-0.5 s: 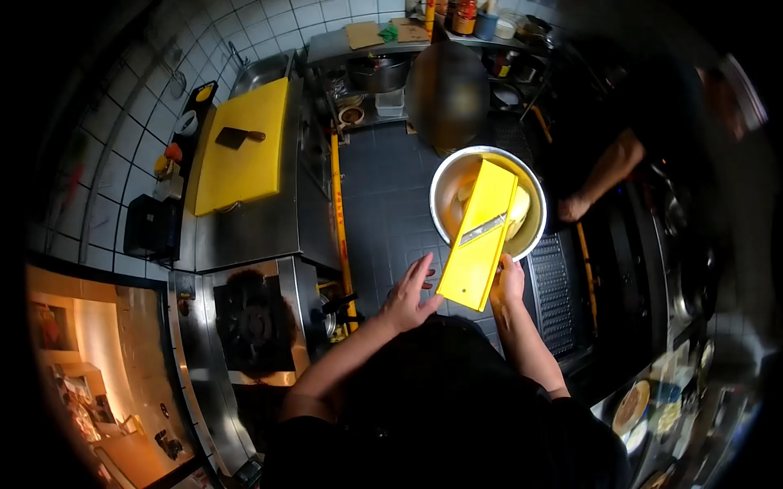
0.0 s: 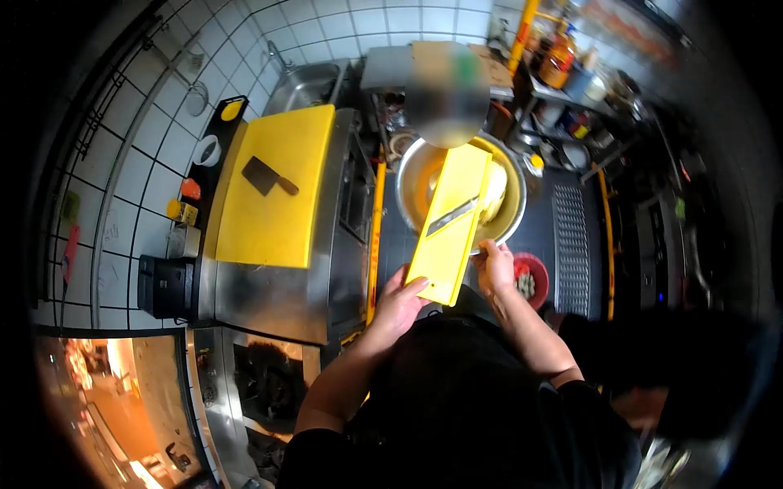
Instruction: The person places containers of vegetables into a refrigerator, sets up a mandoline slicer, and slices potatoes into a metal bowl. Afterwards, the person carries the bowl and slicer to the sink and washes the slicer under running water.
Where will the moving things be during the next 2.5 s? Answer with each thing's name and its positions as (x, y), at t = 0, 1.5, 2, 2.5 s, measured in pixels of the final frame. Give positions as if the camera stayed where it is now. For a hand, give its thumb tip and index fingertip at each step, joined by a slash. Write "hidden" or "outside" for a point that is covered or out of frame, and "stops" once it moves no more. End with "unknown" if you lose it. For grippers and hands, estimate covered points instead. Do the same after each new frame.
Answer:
yellow mandoline slicer: (450, 224) (261, 78) (265, 68) (268, 58)
metal bowl of sliced potatoes: (461, 192) (288, 72) stops
chrome faucet handle: (288, 66) (288, 66) (289, 60) (279, 51)
left hand: (425, 279)/(427, 264) (257, 86)/(256, 94) (250, 70)/(253, 74) (255, 54)/(256, 61)
right hand: (483, 239)/(482, 235) (316, 78)/(320, 79) (291, 57)/(288, 54) (281, 56)/(280, 58)

